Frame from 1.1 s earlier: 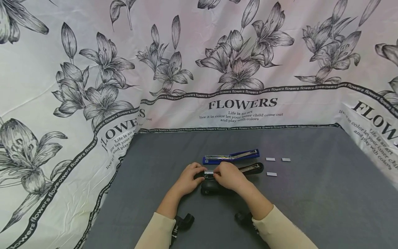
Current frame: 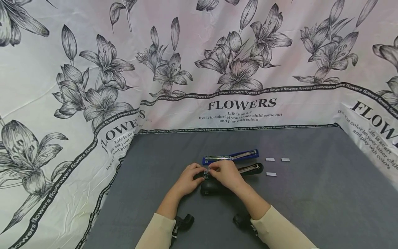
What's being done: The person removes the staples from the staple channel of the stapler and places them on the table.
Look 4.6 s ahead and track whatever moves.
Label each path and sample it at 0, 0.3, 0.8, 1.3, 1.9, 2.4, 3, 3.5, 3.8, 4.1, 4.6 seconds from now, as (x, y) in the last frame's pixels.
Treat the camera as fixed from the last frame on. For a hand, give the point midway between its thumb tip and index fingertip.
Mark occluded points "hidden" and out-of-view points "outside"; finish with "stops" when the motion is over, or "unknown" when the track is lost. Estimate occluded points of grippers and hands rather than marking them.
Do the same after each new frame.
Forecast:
silver staple strip: (208, 171) (211, 165) (225, 158) (249, 151) (272, 154) (289, 168) (290, 177) stops
left hand: (209, 173) (209, 173) (209, 173) (209, 173) (209, 173) (209, 174) (209, 173) (204, 179) (206, 187) (210, 191) (211, 193)
right hand: (211, 169) (217, 164) (232, 158) (255, 150) (278, 153) (295, 167) (296, 175) (296, 175) (293, 165) (277, 156) (244, 160)

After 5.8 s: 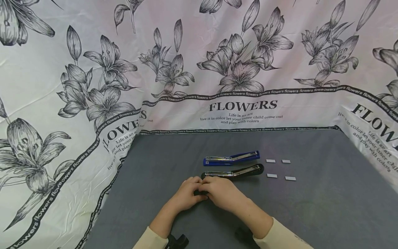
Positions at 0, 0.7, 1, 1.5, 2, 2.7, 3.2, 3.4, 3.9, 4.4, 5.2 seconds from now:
black stapler: (207, 192) (215, 191) (221, 192) (229, 191) (232, 191) (227, 192) (227, 191) (227, 191) (227, 191) (231, 191) (232, 191)
silver staple strip: hidden hidden (218, 191) (218, 191) (218, 191) (218, 191) (218, 190) (218, 190) (218, 188) (223, 182) (252, 168)
right hand: (206, 192) (215, 183) (228, 179) (256, 181) (262, 187) (230, 184) (225, 193) (224, 192) (222, 187) (230, 180) (258, 167)

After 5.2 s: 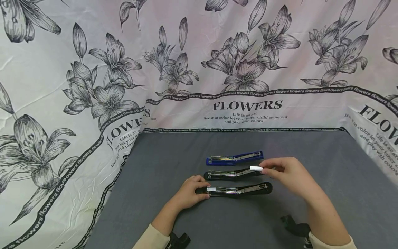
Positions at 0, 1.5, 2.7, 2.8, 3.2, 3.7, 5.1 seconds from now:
silver staple strip: (256, 168) (277, 195) stops
silver staple strip: (211, 189) (211, 189) (211, 189) (211, 189) (211, 189) (212, 189) (220, 182)
right hand: (262, 168) (285, 192) (251, 169) (245, 170) (223, 184) (218, 192) (226, 180)

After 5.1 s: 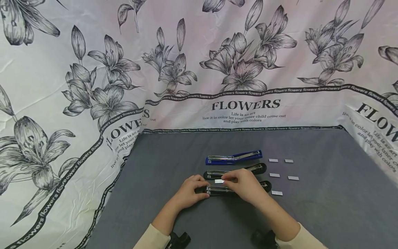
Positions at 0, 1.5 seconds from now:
silver staple strip: (220, 181) (291, 184)
right hand: (226, 179) (296, 183)

